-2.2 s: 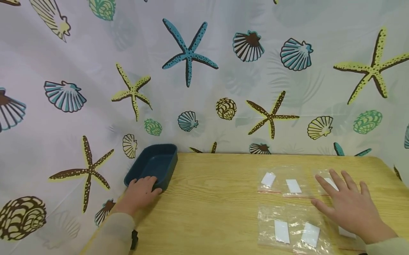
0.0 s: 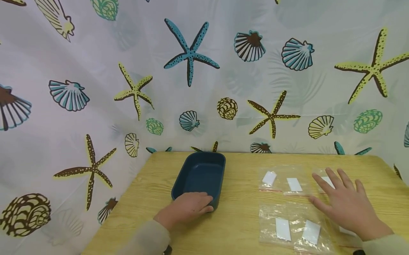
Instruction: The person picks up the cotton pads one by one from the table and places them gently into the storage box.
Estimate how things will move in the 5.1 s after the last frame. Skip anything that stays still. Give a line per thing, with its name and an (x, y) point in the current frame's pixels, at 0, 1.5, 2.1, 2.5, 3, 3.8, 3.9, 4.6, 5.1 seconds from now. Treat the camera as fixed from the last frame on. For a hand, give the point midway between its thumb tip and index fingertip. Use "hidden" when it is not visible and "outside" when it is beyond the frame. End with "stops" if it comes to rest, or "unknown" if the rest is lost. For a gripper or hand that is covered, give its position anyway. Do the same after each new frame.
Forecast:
dark blue storage box: (199, 180) (230, 190) (231, 194) stops
left hand: (201, 200) (237, 211) (206, 175) (198, 175) stops

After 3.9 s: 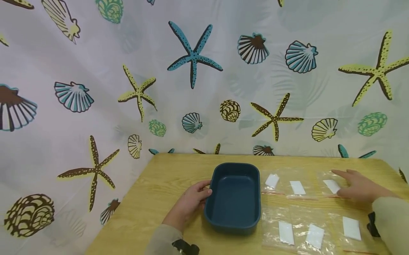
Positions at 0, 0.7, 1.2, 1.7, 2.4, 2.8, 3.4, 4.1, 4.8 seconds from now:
cotton pad in small clear bag: (332, 186) (332, 186) (332, 186) (332, 187) (332, 187) (333, 187) (324, 178) (282, 179) (241, 189)
right hand: (311, 176) (308, 180) (306, 181) (306, 181) (307, 182) (307, 183) (299, 177) (263, 179) (227, 185)

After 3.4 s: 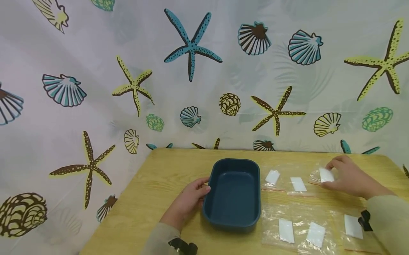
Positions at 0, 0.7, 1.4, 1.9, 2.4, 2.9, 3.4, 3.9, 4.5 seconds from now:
cotton pad in small clear bag: (326, 175) (283, 177) (240, 186) (233, 186) (235, 207) stops
right hand: (300, 174) (263, 176) (226, 182) (219, 183) (219, 181) (224, 177) (237, 171) (251, 169) (255, 170)

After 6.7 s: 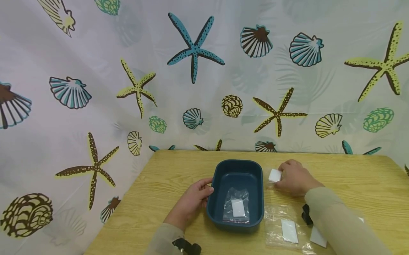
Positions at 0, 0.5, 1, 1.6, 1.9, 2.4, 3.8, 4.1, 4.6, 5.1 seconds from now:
cotton pad in small clear bag: (275, 176) (277, 170) (270, 171) (246, 178) (238, 184) (235, 191) (237, 206) stops
right hand: (259, 173) (261, 169) (255, 171) (234, 176) (227, 181) (224, 183) (246, 173) (256, 172) (270, 173) (278, 177)

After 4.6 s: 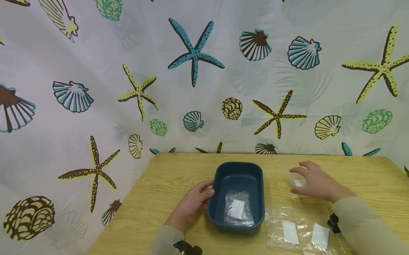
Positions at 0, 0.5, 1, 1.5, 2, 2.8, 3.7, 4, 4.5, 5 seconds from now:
cotton pad in small clear bag: (300, 183) (300, 183) (300, 183) (302, 187) (301, 185) (302, 188) (305, 187) (305, 186) (299, 180) (282, 179)
right hand: (270, 175) (278, 178) (279, 179) (279, 181) (278, 181) (280, 183) (282, 184) (281, 183) (277, 178) (262, 178)

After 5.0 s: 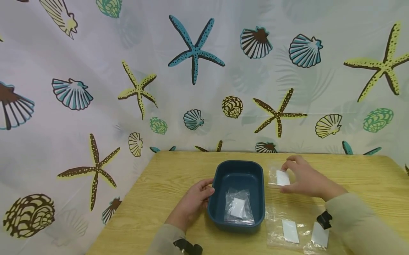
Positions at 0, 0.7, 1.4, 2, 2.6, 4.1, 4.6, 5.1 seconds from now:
cotton pad in small clear bag: (282, 178) (258, 182) (239, 188) (242, 203) stops
right hand: (262, 176) (243, 180) (225, 185) (225, 184) (236, 182) (266, 215) (268, 222) (267, 222)

